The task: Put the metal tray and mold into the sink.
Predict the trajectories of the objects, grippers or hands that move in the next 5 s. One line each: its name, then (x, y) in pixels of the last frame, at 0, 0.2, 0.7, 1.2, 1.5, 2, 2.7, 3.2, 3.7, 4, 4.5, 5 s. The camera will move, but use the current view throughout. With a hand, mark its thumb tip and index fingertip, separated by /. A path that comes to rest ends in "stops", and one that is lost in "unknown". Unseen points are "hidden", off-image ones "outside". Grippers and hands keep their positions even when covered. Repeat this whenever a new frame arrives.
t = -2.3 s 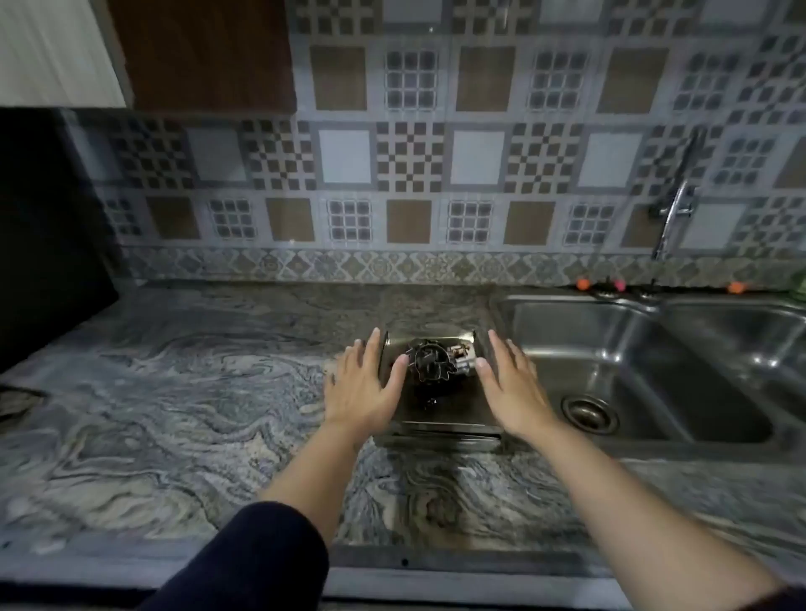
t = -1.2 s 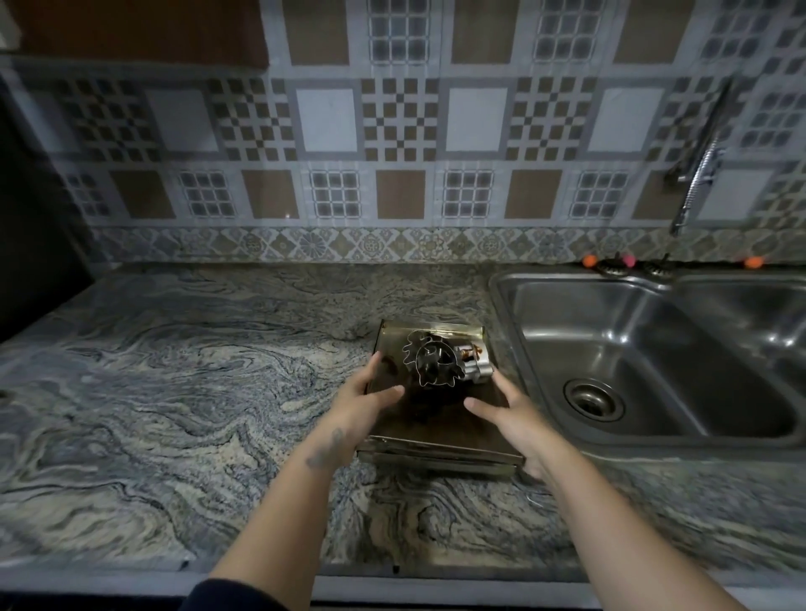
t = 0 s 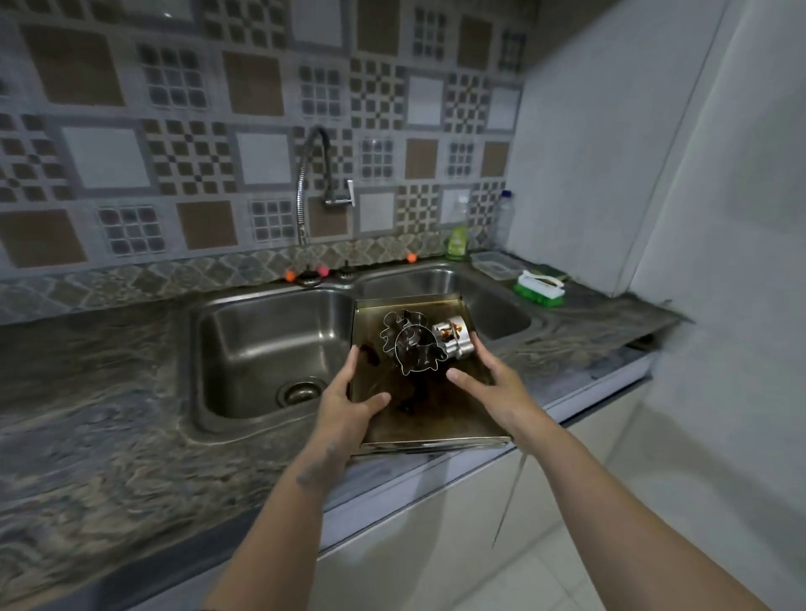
stained metal baking tray: (422, 375) (469, 342) (465, 273) (467, 267) (464, 280) (464, 291) (470, 275) stops
bunch of metal cookie molds: (424, 341) (461, 320) (458, 274) (449, 284) (441, 303) (438, 320) (435, 325) (443, 326) (445, 324) (450, 306) (473, 294) (478, 308)
left hand: (386, 397)/(357, 342) (426, 369)/(397, 322) (436, 310)/(413, 286) (436, 311)/(417, 292) (431, 331)/(407, 319) (431, 350)/(406, 343) (435, 353)/(420, 331) (439, 353)/(428, 338) (440, 353)/(428, 339) (447, 335)/(434, 321) (476, 319)/(458, 313) (468, 335)/(464, 313)
right hand: (447, 367)/(470, 326) (479, 345)/(498, 312) (471, 291)/(482, 273) (457, 305)/(461, 292) (449, 327)/(451, 316) (452, 342)/(446, 323) (441, 338)/(425, 327) (449, 339)/(432, 331) (449, 342)/(434, 331) (451, 323)/(439, 311) (478, 307)/(472, 303) (476, 323)/(475, 318)

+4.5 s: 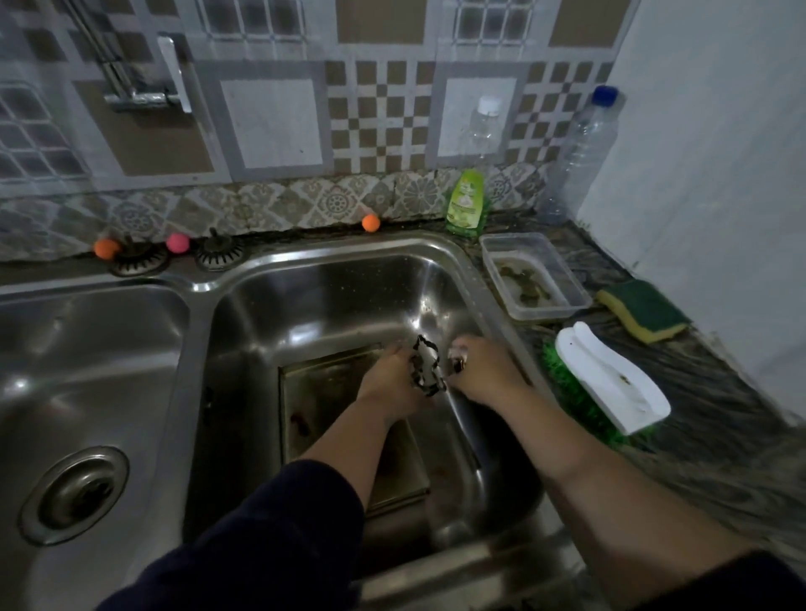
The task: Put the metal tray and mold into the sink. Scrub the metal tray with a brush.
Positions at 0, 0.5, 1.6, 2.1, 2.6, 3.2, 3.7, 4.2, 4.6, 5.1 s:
stained metal baking tray: (340, 413) (340, 413) (340, 497) (349, 487) (369, 400) (373, 339) (246, 344) (185, 334) (213, 352) (220, 284)
bunch of metal cookie molds: (433, 365) (442, 395) (424, 438) stops
white scrub brush with green bristles: (608, 380) (608, 380) (591, 379) (561, 338) (525, 259) (416, 244) (307, 369) (294, 379) (337, 254) (340, 255)
left hand: (442, 398)/(422, 360) (428, 415)/(438, 358) (289, 461)/(289, 455) (299, 414)/(277, 415) (286, 368)/(282, 336) (296, 322)/(289, 289) (247, 316)/(240, 276) (201, 313)/(187, 268) (224, 306)/(206, 259) (290, 286)/(263, 239)
right hand: (454, 373)/(448, 355) (444, 402)/(450, 382) (564, 372)/(576, 324) (542, 349)/(559, 285) (509, 254)/(525, 217) (416, 260)/(419, 194) (321, 395)/(288, 329) (316, 401)/(272, 337) (350, 282)/(352, 203) (311, 176)/(346, 167)

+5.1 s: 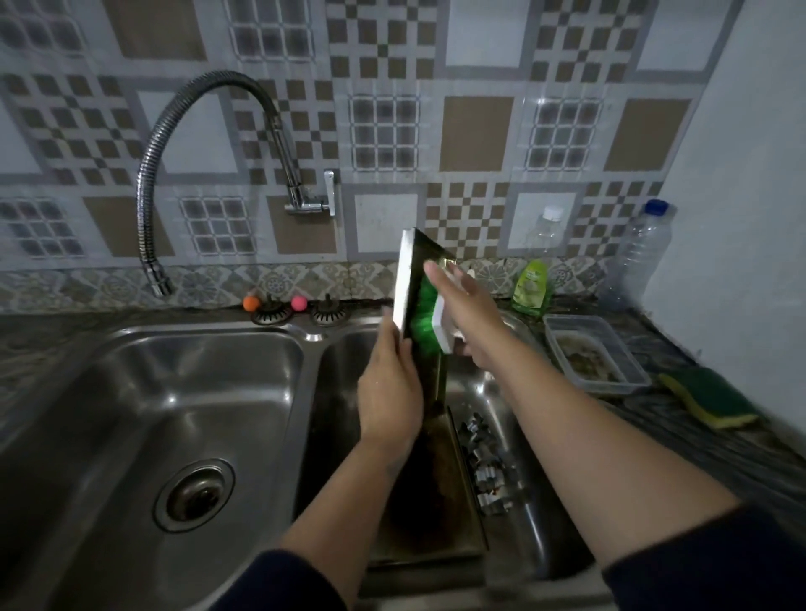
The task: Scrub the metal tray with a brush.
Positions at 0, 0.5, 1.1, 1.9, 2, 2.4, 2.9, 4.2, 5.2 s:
stained metal baking tray: (419, 321) (442, 342) (411, 406) (349, 330) (355, 339) (299, 351) (234, 393) (187, 475) (194, 482)
white scrub brush with green bristles: (437, 320) (502, 322) (497, 351) (376, 357) (389, 362) (380, 369) (309, 327) (281, 387) (458, 360)
left hand: (402, 338)/(386, 305) (385, 348)/(382, 319) (368, 398)/(353, 346) (327, 341)/(309, 294) (329, 348)/(311, 300) (264, 351)/(234, 309) (178, 378)/(153, 330) (234, 493)/(262, 445) (365, 428)/(371, 408)
right hand: (425, 266)/(445, 260) (476, 284)/(483, 264) (470, 337)/(492, 314) (367, 385)/(359, 336) (382, 387)/(375, 341) (373, 382)/(361, 337) (296, 331)/(296, 299) (272, 401)/(277, 366) (447, 362)/(447, 334)

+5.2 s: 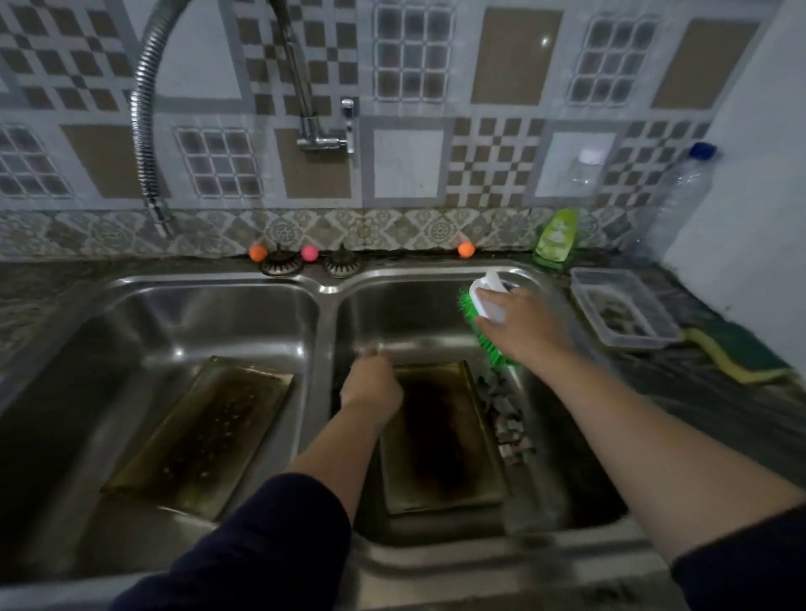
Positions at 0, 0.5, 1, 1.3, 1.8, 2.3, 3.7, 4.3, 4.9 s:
stained metal baking tray: (438, 435) (438, 432) (439, 422) (447, 417) (443, 344) (436, 322) (487, 232) (454, 318) (441, 293)
white scrub brush with green bristles: (486, 312) (607, 290) (600, 267) (516, 311) (425, 265) (450, 250) (494, 254) (506, 261) (518, 269)
left hand: (385, 381)/(390, 361) (380, 441)/(374, 439) (397, 391)/(377, 399) (405, 390)/(400, 353) (384, 319)/(378, 282) (368, 313)/(364, 263) (478, 291)/(468, 230) (402, 291)/(384, 238) (389, 276)/(366, 232)
right hand: (475, 314)/(474, 285) (600, 289)/(597, 269) (598, 274)/(595, 247) (515, 318)/(508, 285) (427, 289)/(416, 249) (449, 271)/(441, 227) (443, 189)/(472, 182) (493, 240)/(505, 224) (504, 282)/(517, 234)

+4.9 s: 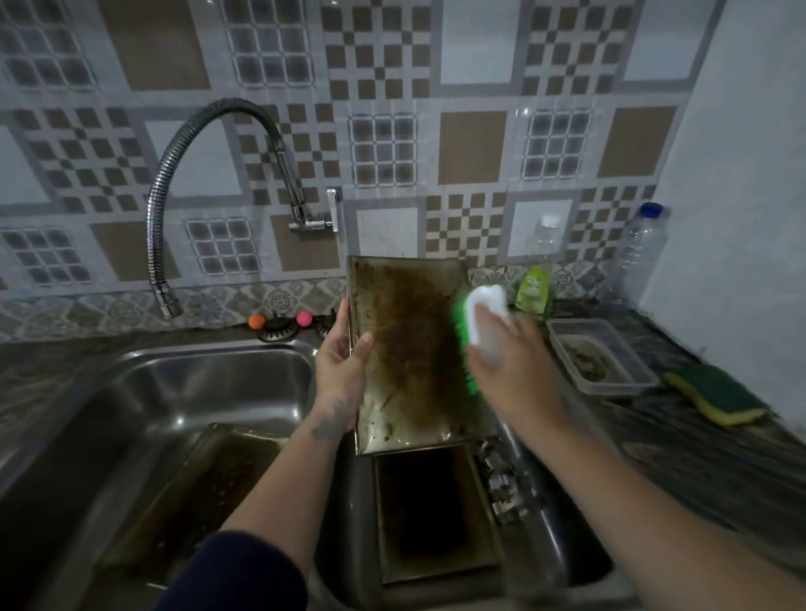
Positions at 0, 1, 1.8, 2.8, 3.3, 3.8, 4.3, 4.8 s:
stained metal baking tray: (416, 353) (406, 338) (356, 286) (181, 488) (202, 516) stops
white scrub brush with green bristles: (482, 328) (450, 315) (423, 276) (288, 405) (282, 412) (285, 410) (363, 394) (544, 327)
left hand: (369, 339)/(348, 302) (366, 324)/(341, 289) (388, 310)/(386, 257) (171, 477)/(141, 437) (195, 512)/(174, 467) (190, 493)/(183, 461) (301, 419)/(306, 403) (396, 500)/(385, 489)
right hand: (470, 340)/(479, 297) (445, 338)/(446, 296) (387, 236)/(429, 214) (268, 420)/(286, 380) (273, 425)/(276, 388) (275, 425)/(280, 387) (350, 405)/(357, 370) (531, 336)/(532, 311)

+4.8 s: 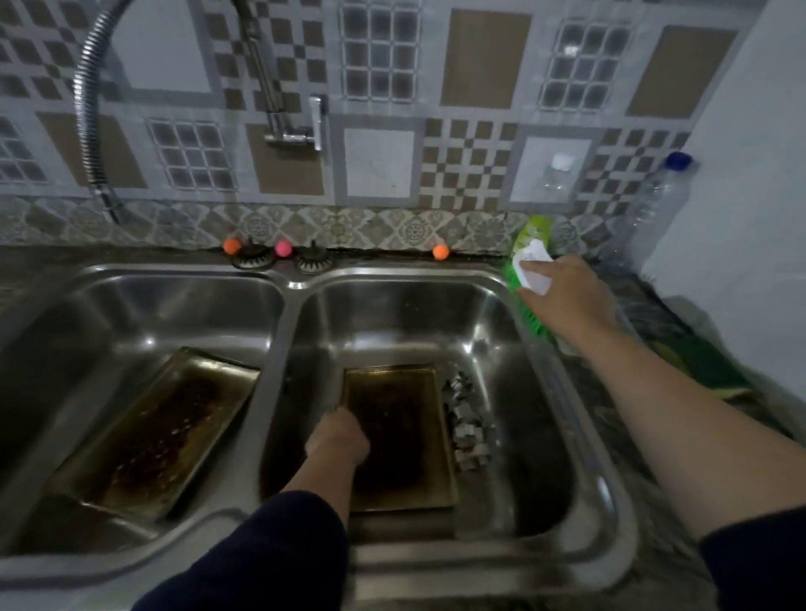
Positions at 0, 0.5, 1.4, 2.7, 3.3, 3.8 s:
stained metal baking tray: (398, 436) (400, 439) (407, 428) (377, 287) (426, 273) (425, 314)
white scrub brush with green bristles: (531, 280) (572, 306) (446, 341) (422, 339) (448, 235) (482, 297)
left hand: (356, 439)/(348, 427) (348, 448)/(339, 437) (371, 414)/(377, 390) (344, 311)/(334, 249) (406, 300)/(382, 238) (373, 303)/(369, 274)
right hand: (516, 287)/(523, 261) (562, 311)/(562, 294) (438, 351)/(440, 319) (418, 360)/(410, 317) (402, 211)/(450, 196) (461, 255)/(483, 227)

